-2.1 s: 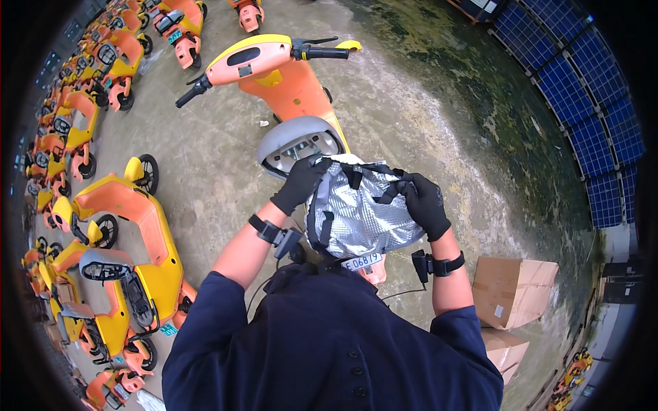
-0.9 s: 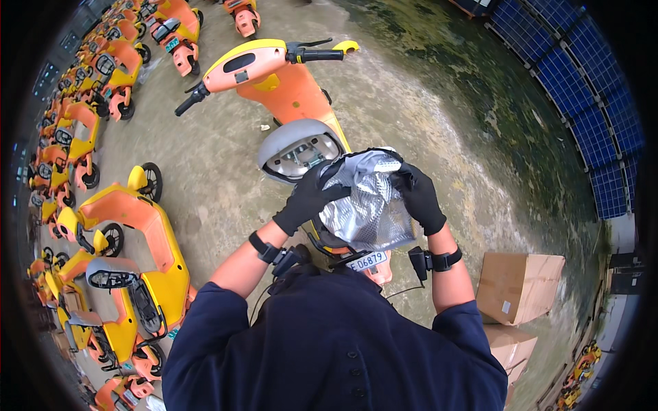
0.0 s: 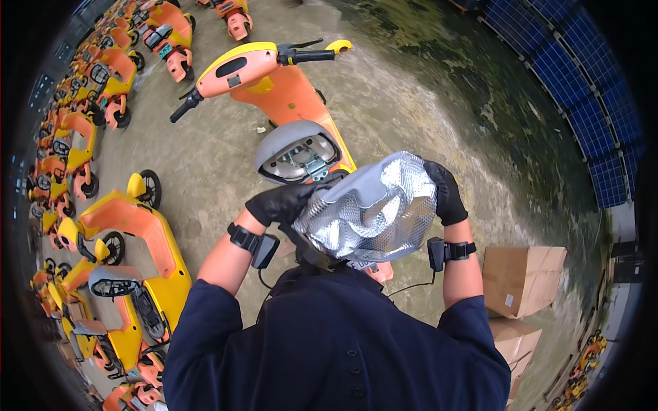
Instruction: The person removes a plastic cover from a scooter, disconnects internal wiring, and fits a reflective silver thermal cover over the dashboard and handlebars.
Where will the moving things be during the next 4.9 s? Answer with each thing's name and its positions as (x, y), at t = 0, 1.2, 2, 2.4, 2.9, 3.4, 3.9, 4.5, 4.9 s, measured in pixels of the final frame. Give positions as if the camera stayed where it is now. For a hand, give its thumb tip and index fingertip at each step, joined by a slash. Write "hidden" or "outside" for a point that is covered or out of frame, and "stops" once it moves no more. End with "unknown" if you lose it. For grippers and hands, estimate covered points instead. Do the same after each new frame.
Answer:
silver reflective seat cover: (368, 211) (354, 179) (361, 188) (381, 179) (340, 188) (328, 192) (341, 202) (364, 168) (361, 176)
left hand: (316, 204)/(334, 182) (245, 145)/(274, 139) (260, 141)/(294, 138) (298, 142)/(316, 134) (343, 157)/(355, 143) (285, 139)/(305, 141) (298, 199)/(310, 179) (318, 169)/(302, 144) (303, 153)/(303, 164)
right hand: (430, 167)/(417, 164) (452, 165)/(433, 156) (451, 156)/(437, 150) (446, 172)/(435, 163) (395, 167)/(399, 138) (392, 168)/(392, 168) (392, 154)/(394, 157) (414, 135)/(415, 147) (423, 147)/(424, 158)

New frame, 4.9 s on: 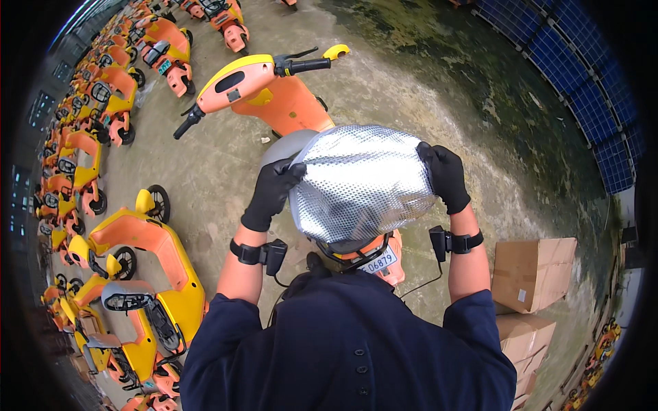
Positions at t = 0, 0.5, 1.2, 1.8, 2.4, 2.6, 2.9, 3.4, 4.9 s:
silver reflective seat cover: (362, 182) (366, 176) (350, 167) (367, 177) (364, 220) (365, 239) (362, 249) (333, 263) (288, 215)
left hand: (302, 164)/(304, 174) (298, 172)/(304, 166) (271, 153)/(282, 141) (289, 216)/(294, 204) (365, 205)/(362, 196) (356, 231)/(352, 222) (345, 219)/(346, 216) (301, 218)/(309, 212) (218, 220)/(244, 212)
right hand: (422, 149)/(424, 159) (435, 139)/(437, 157) (461, 140)/(420, 132) (419, 160)/(411, 153) (400, 228)/(383, 217) (411, 235)/(392, 226) (406, 236)/(382, 190) (372, 257)/(338, 245) (330, 157)/(320, 155)

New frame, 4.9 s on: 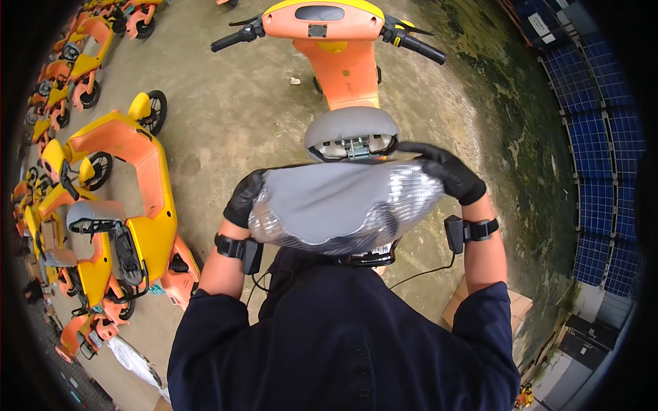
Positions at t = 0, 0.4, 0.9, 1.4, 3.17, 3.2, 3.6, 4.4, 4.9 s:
silver reflective seat cover: (344, 206) (227, 199) (254, 186) (358, 240) (363, 207) (364, 207) (366, 204) (368, 195) (366, 201)
gray hinged scooter seat: (351, 134) (354, 133) (365, 201) (364, 186) stops
left hand: (250, 178)/(280, 174) (202, 187)/(205, 187) (227, 174)/(235, 173) (338, 233)/(352, 215) (330, 178)/(332, 180) (332, 178)/(334, 179) (335, 171)/(338, 175) (344, 171)/(352, 173) (339, 165)/(337, 170)
right hand: (422, 169)/(402, 153) (399, 124)/(400, 118) (394, 214)/(407, 215) (392, 187)/(379, 175) (393, 177)/(396, 177) (393, 177)/(397, 178) (397, 179)/(400, 179) (396, 170)/(396, 173) (390, 160)/(396, 168)

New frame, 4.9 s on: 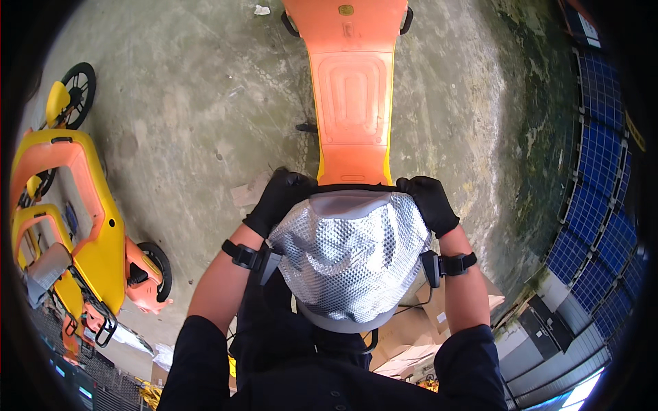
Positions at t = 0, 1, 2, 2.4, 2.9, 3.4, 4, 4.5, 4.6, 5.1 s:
left hand: (315, 184)/(312, 187) (307, 186)/(319, 192) (310, 186)/(320, 197) (296, 193)/(296, 192) (290, 209)/(298, 212) (288, 216)/(291, 218) (286, 219)/(286, 216) (287, 245)/(293, 231) (279, 246)/(292, 233) (284, 269)/(287, 255)
right hand: (401, 185)/(405, 196) (398, 211)/(395, 196) (406, 210)/(406, 212) (405, 203)/(403, 214) (405, 215)/(403, 203) (412, 223)/(406, 235) (404, 231)/(403, 240) (419, 246)/(403, 236) (419, 247)/(402, 240) (403, 266)/(403, 260)

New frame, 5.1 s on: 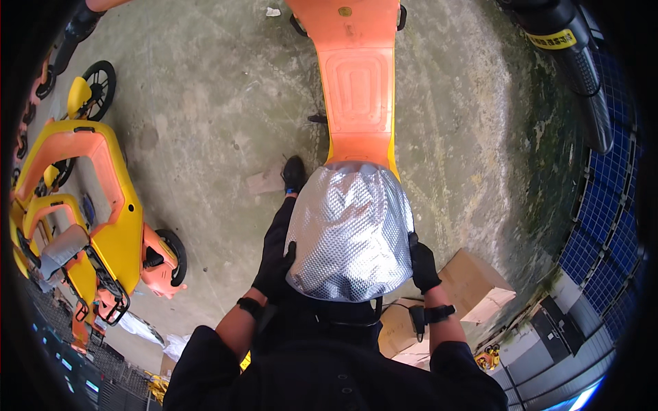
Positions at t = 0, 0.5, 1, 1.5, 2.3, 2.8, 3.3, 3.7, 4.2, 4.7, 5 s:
silver reflective seat cover: (350, 231) (350, 228) (350, 224) (349, 215) (351, 214) (356, 230) (342, 211) (332, 215) (353, 207) (357, 208) (364, 207)
left hand: (295, 245)/(298, 233) (299, 256)/(295, 238) (317, 277)/(311, 254) (293, 242)/(310, 237) (303, 242)/(316, 232) (313, 268)/(314, 248) (308, 263)/(302, 250) (301, 260)/(297, 251) (319, 251)/(318, 241) (303, 248)/(320, 243) (305, 244)/(319, 237)
right hand: (407, 245)/(408, 241) (407, 238)/(404, 237) (404, 229)/(398, 216) (411, 211)/(401, 202) (409, 213)/(409, 200) (395, 242)/(403, 222) (398, 240)/(398, 230) (388, 244)/(389, 233) (411, 233)/(404, 236) (407, 234)/(420, 217) (416, 233)/(415, 216)

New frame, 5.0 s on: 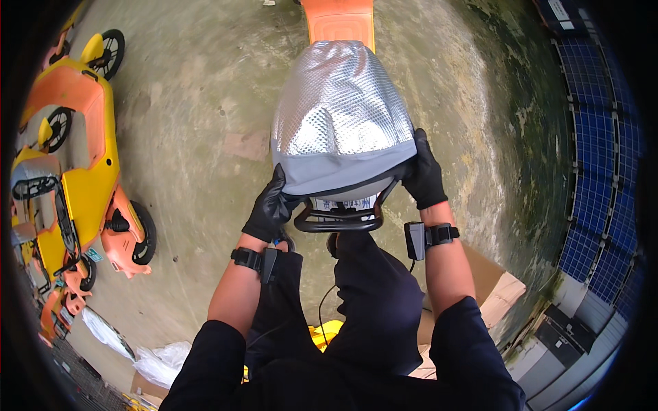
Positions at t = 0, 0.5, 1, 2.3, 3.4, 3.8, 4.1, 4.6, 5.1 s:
silver reflective seat cover: (342, 118) (334, 125) (331, 124) (318, 9) (343, 3) (369, 5) (354, 7) outside outside
gray hinged scooter seat: (355, 192) hidden hidden (321, 32) (335, 25) (359, 21) (342, 19) (334, 15) (316, 16)
left hand: (275, 171)/(293, 167) (283, 183)/(295, 184) (288, 180)/(291, 184) (245, 28)/(229, 26) (334, 3)/outside (342, 10)/outside (338, 4)/outside outside outside
right hand: (406, 145)/(401, 136) (390, 168)/(402, 144) (395, 160)/(400, 151) (384, 48)/(411, 50) (386, 58)/(394, 51) (405, 363)/(406, 361) outside unknown

